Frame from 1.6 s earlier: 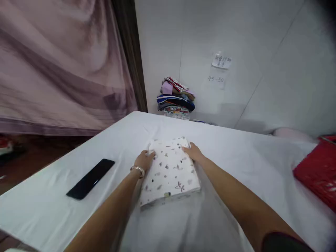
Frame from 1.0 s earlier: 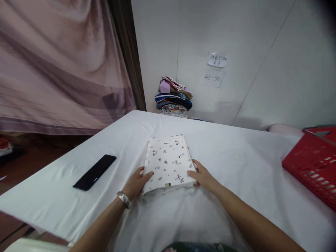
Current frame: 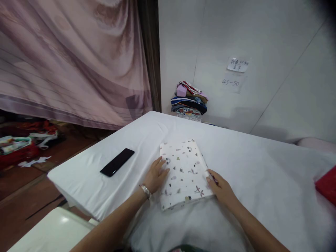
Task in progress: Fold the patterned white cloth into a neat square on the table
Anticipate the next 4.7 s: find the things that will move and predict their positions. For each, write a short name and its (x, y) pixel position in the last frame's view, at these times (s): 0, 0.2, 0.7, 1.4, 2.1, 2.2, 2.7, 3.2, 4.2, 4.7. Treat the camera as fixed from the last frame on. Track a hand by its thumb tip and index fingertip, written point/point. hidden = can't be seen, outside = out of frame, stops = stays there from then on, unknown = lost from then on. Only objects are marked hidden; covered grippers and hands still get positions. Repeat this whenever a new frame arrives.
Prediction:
patterned white cloth: (184, 172) (184, 172) (184, 172) (183, 175) (224, 128) (216, 145) (213, 165) stops
left hand: (167, 169)/(166, 161) (166, 163)/(160, 157) (166, 168)/(160, 160) (187, 146)/(187, 140) (194, 130)/(195, 119) (191, 147)/(194, 142) (180, 169)/(187, 166) (199, 174)/(199, 174) (200, 179)/(200, 174) (200, 175)/(199, 174)
right hand: (208, 178)/(207, 171) (207, 176)/(211, 167) (207, 176)/(205, 177) (212, 182)/(212, 172) (267, 147)/(265, 126) (257, 168)/(247, 152) (246, 199)/(235, 185) (232, 182)/(227, 183) (234, 188)/(228, 184) (234, 187)/(228, 185)

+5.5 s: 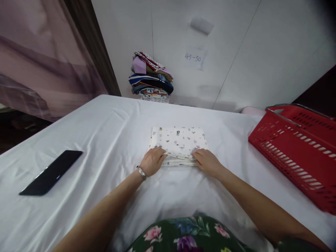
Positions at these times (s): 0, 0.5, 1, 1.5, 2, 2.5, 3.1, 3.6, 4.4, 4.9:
left hand: (166, 155)/(165, 156) (165, 161)/(166, 160) (161, 163)/(167, 162) (151, 166)/(156, 165) (152, 145)/(150, 149) (151, 147)/(149, 149) (157, 138)/(152, 135) (165, 161)/(167, 155) (166, 166)/(165, 166) (167, 163)/(168, 160)
right hand: (198, 159)/(193, 158) (200, 163)/(193, 161) (202, 166)/(193, 162) (206, 169)/(195, 163) (203, 172)/(194, 166) (204, 173)/(193, 167) (205, 174)/(193, 165) (204, 154)/(199, 149) (200, 141)/(202, 135) (212, 164)/(207, 162)

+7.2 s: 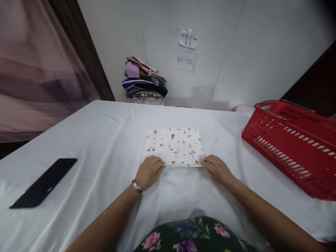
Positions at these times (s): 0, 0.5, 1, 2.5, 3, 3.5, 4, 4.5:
left hand: (164, 165)/(164, 165) (166, 166)/(167, 163) (164, 165)/(165, 167) (166, 160)/(166, 151) (169, 147)/(164, 139) (169, 147)/(164, 140) (165, 136)/(159, 130) (166, 136)/(160, 130)
right hand: (206, 165)/(200, 166) (192, 165)/(189, 165) (191, 164)/(189, 167) (177, 162)/(174, 152) (174, 167)/(172, 153) (185, 145)/(187, 137) (185, 145)/(187, 138) (181, 136)/(184, 130)

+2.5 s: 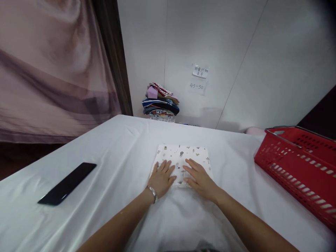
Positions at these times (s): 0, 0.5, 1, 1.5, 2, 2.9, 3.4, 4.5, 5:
left hand: (175, 176)/(175, 166) (178, 163)/(174, 154) (178, 163)/(174, 155) (175, 151)/(170, 145) (176, 151)/(171, 146) (153, 175)/(154, 174) (155, 184)/(157, 179) (151, 185)/(152, 182) (150, 183)/(153, 181)
right hand: (186, 180)/(183, 169) (182, 184)/(181, 170) (194, 163)/(196, 155) (194, 163)/(196, 155) (190, 153)/(193, 147) (208, 185)/(205, 174) (178, 184)/(175, 183) (176, 187)/(173, 185) (177, 185)/(174, 187)

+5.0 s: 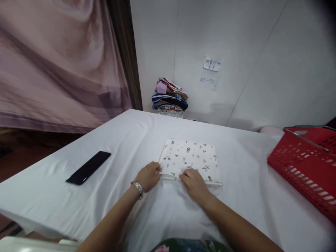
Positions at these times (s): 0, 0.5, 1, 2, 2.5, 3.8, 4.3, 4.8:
left hand: (158, 174)/(160, 172) (178, 171)/(177, 161) (177, 168)/(176, 159) (170, 152)/(164, 154) (170, 149)/(167, 150) (160, 156)/(156, 155) (177, 168)/(177, 160) (171, 176)/(172, 173)
right hand: (183, 178)/(180, 179) (190, 175)/(186, 176) (201, 165)/(201, 158) (215, 158)/(218, 158) (217, 163)/(221, 157) (223, 168)/(227, 160) (202, 169)/(202, 159) (202, 169)/(202, 160)

